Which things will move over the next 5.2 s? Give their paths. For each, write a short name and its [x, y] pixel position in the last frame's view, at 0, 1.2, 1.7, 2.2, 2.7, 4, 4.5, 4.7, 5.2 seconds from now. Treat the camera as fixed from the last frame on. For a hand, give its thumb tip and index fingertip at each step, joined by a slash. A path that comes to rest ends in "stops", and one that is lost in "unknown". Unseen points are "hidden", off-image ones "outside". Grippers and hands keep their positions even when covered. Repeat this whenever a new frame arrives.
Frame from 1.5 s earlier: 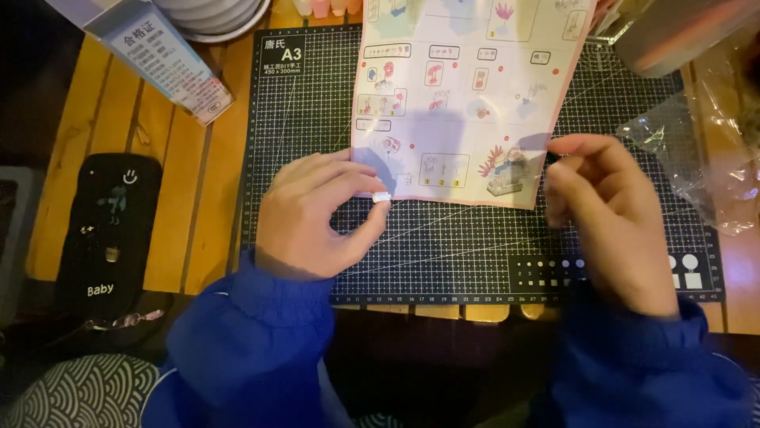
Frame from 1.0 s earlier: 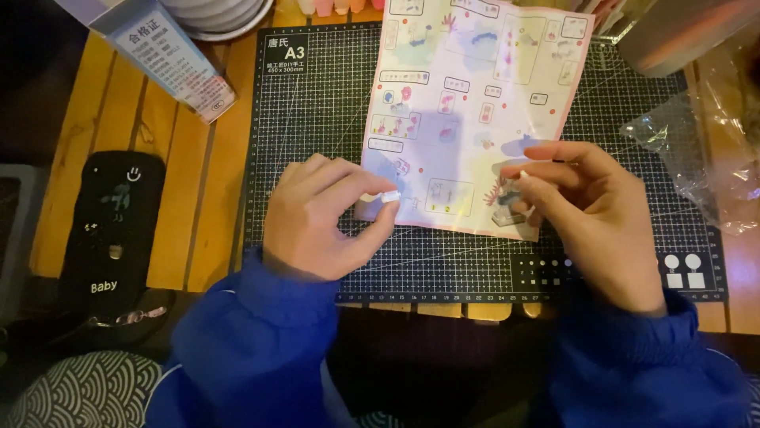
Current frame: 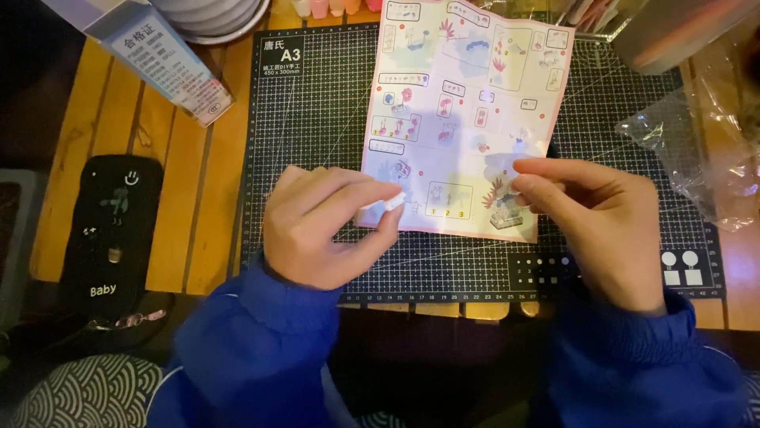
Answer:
white oblong building plate: [394, 201] [365, 196] [360, 197] [359, 198] [360, 198] [363, 199] [362, 199] [364, 198] [389, 199]
left hand: [391, 198]/[397, 196] [370, 196]/[365, 185] [363, 194]/[359, 190] [360, 193]/[359, 190] [361, 194]/[360, 191] [362, 193]/[364, 193] [364, 195]/[365, 192] [365, 195]/[366, 189] [386, 197]/[391, 193]
right hand: [518, 179]/[521, 165] [511, 189]/[516, 169] [511, 190]/[517, 169] [511, 190]/[517, 169] [512, 191]/[518, 170] [508, 189]/[515, 166] [511, 188]/[512, 164] [508, 188]/[513, 165] [500, 190]/[505, 169]

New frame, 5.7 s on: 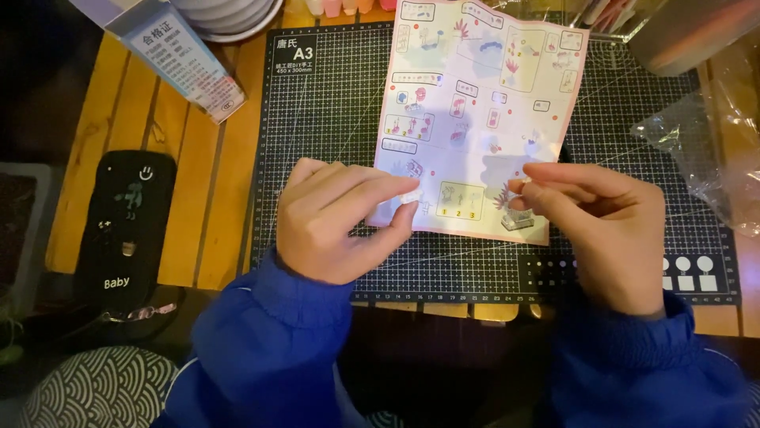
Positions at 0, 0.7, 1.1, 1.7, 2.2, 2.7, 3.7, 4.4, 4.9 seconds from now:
white oblong building plate: [410, 196] [408, 195] [408, 195] [416, 194] [443, 196] [454, 207] [420, 191] [439, 196] [455, 218]
tiny white building piece: [526, 180] [527, 179] [512, 184] [504, 189] [484, 208] [460, 221] [600, 166] [590, 171] [460, 232]
left hand: [406, 194]/[412, 190] [402, 190]/[413, 190] [399, 190]/[413, 193] [410, 194]/[419, 183] [438, 210]/[440, 182] [446, 224]/[455, 193] [423, 199]/[423, 191] [435, 215]/[432, 193] [447, 234]/[455, 208]
right hand: [525, 189]/[527, 167] [523, 186]/[530, 167] [513, 190]/[520, 176] [507, 193]/[515, 183] [490, 214]/[506, 210] [468, 228]/[508, 234] [600, 171]/[633, 189] [592, 173]/[623, 192] [466, 237]/[510, 241]

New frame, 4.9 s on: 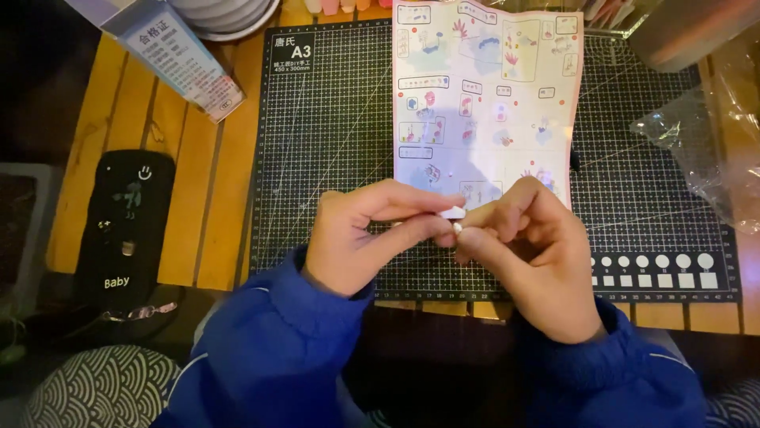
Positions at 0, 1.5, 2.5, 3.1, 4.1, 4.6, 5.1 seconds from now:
pink-bordered instruction sheet: [487, 121] [487, 121] [488, 115] [495, 103] [481, 81] [466, 81] [467, 83]
white oblong building plate: [452, 213] [468, 201] [438, 177] [420, 172] [360, 151] [352, 152] [351, 152]
tiny white building piece: [457, 227] [462, 209] hidden hidden hidden hidden hidden
left hand: [445, 229]/[452, 203] [448, 215]/[458, 196] [421, 191]/[429, 176] [405, 183]/[409, 165] [348, 163]/[350, 146] [343, 166]/[342, 151] [342, 165]/[341, 151]
right hand: [464, 233]/[508, 236] [468, 218]/[524, 237] [568, 177]/[585, 155] [587, 171]/[589, 163] [583, 168]/[586, 153] [574, 167]/[580, 154] [574, 167]/[579, 153]

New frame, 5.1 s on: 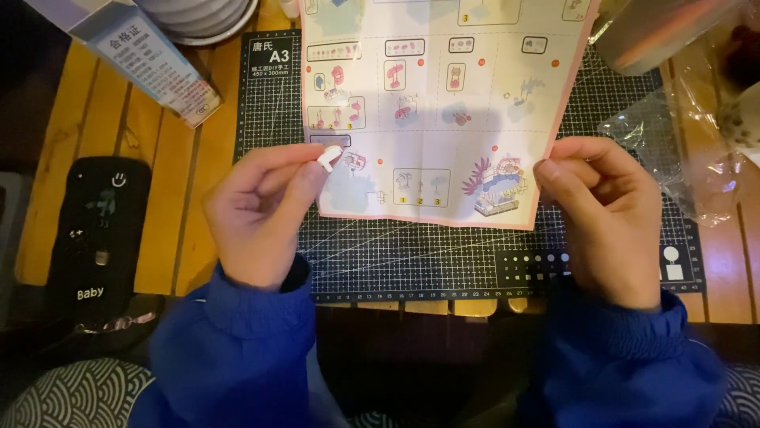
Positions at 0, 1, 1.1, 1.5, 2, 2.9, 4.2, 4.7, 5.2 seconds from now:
pink-bordered instruction sheet: [438, 87] [378, 86] [361, 87] [312, 90] [306, 89] [310, 93] [289, 126] [303, 165] [303, 165]
white oblong building plate: [329, 156] [287, 157] [273, 158] [235, 162] [228, 162] [234, 165] [243, 157] [386, 187] [472, 180]
left hand: [321, 169]/[319, 154] [280, 173]/[276, 155] [265, 172]/[264, 156] [227, 178]/[225, 160] [221, 177]/[221, 160] [229, 178]/[227, 162] [234, 171]/[236, 155] [366, 195]/[378, 184] [419, 165]/[424, 136]
right hand: [544, 167]/[549, 153] [497, 155]/[502, 132] [484, 155]/[489, 133] [446, 158]/[452, 141] [443, 157]/[447, 141] [450, 152]/[454, 136] [399, 181]/[402, 156] [405, 195]/[391, 173] [482, 184]/[461, 172]

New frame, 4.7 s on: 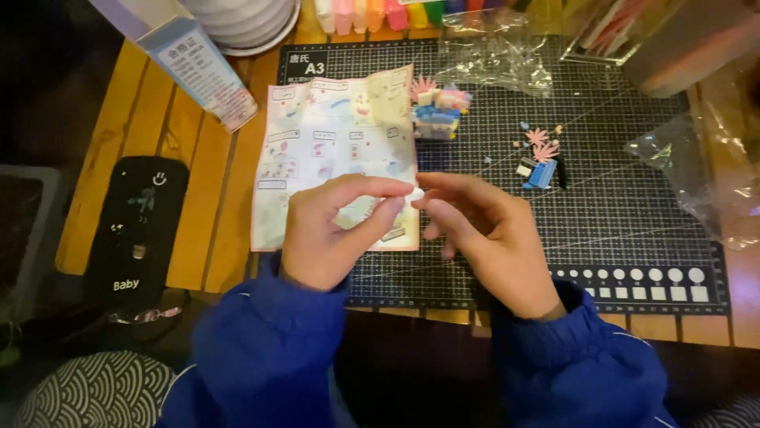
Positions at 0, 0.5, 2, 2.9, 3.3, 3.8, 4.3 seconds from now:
white oblong building plate: [413, 195] [495, 191] [542, 173] [570, 182] [567, 182] [604, 172] [561, 172]
blue and pink block model: [438, 111] [438, 111] [472, 129] [486, 167] [488, 168] [485, 163] [483, 154]
left hand: [394, 202]/[407, 191] [446, 176]/[453, 148] [454, 143]/[441, 107] [460, 169]/[466, 124] [460, 168]/[466, 128] [456, 166]/[460, 126] [458, 160]/[455, 124]
right hand: [432, 203]/[417, 182] [505, 196]/[485, 184] [552, 184]/[549, 175] [569, 197]/[571, 184] [563, 197]/[567, 185] [604, 179]/[591, 174] [566, 173]/[551, 182]

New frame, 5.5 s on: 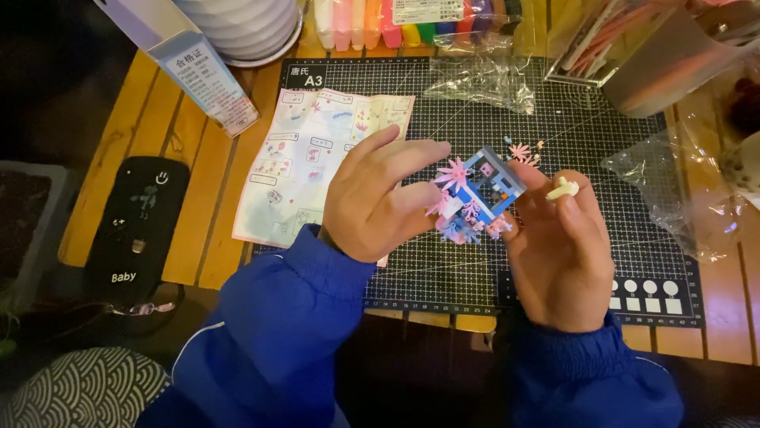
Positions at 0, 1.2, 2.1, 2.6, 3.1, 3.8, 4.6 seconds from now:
white oblong building plate: [563, 189] [497, 193] [491, 194] [491, 209] [493, 209] [518, 215] [611, 229]
blue and pink block model: [477, 194] [452, 182] [455, 188] [450, 192] stops
left hand: [462, 207]/[434, 190] [444, 200]/[424, 160] [446, 200]/[436, 159] [431, 199]/[429, 158] [432, 197]/[430, 157] [428, 198]/[421, 159] [428, 200]/[423, 158]
right hand: [561, 197]/[555, 187] [495, 205]/[496, 194] [491, 203]/[497, 200] [492, 216]/[501, 213] [497, 215]/[498, 209] [521, 215]/[507, 217] [602, 234]/[602, 235]

